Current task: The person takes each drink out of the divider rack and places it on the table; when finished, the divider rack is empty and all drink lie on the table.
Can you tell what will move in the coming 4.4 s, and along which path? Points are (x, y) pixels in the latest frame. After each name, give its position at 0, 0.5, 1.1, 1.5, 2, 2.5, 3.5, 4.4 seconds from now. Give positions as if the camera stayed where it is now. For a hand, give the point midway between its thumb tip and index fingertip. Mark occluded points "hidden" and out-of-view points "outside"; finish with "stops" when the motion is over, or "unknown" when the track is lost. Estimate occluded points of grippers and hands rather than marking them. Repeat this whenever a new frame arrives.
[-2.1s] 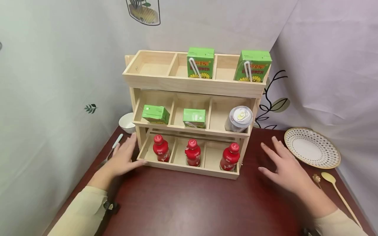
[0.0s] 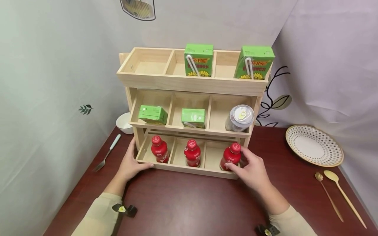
red drink bottle: (231, 157) (238, 155) (255, 155) (264, 151) (265, 149) (263, 143) (264, 134) (263, 125)
right hand: (228, 159) (236, 154) (254, 154) (264, 150) (265, 148) (263, 142) (263, 132) (263, 126)

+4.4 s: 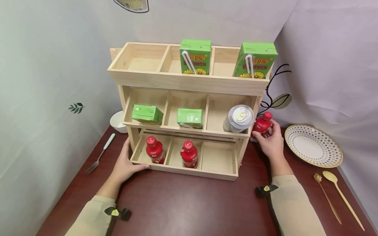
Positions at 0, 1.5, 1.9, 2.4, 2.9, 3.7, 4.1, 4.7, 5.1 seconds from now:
right hand: (261, 126) (256, 125) (255, 125) (255, 126) (258, 126) (277, 120) (292, 113) (277, 124) (249, 138)

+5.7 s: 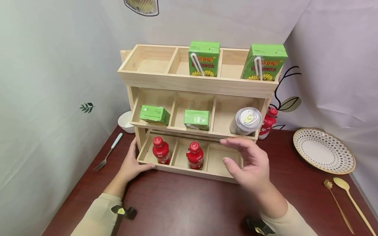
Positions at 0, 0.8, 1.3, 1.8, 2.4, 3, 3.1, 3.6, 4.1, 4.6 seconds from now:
right hand: (224, 151) (200, 152) (196, 153) (192, 156) (191, 159) (192, 159) (191, 159) (192, 159) stops

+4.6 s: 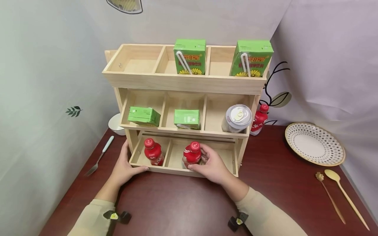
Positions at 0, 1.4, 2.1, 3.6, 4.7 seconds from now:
red drink bottle: (192, 155) (236, 143) (278, 141) (282, 128) (281, 123)
right hand: (187, 158) (234, 148) (279, 144) (282, 126) (283, 125)

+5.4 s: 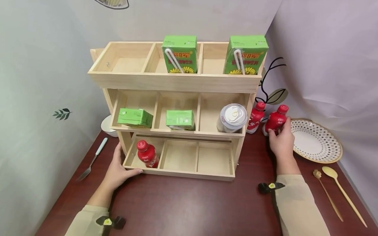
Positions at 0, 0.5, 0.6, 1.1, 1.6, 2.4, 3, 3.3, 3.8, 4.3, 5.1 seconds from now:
right hand: (280, 122) (283, 118) (286, 116) (303, 105) (263, 133) (176, 171) (174, 166) (170, 163) (158, 164) (148, 158) (143, 156)

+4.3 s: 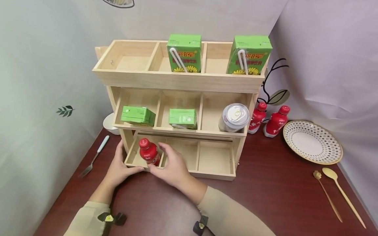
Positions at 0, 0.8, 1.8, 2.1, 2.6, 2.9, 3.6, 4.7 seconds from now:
red drink bottle: (149, 152) (149, 151) (154, 152) (161, 151) (187, 156) (198, 155) (237, 150) (288, 123)
right hand: (150, 156) (145, 154) (148, 155) (156, 155) (184, 159) (196, 157) (238, 152) (294, 124)

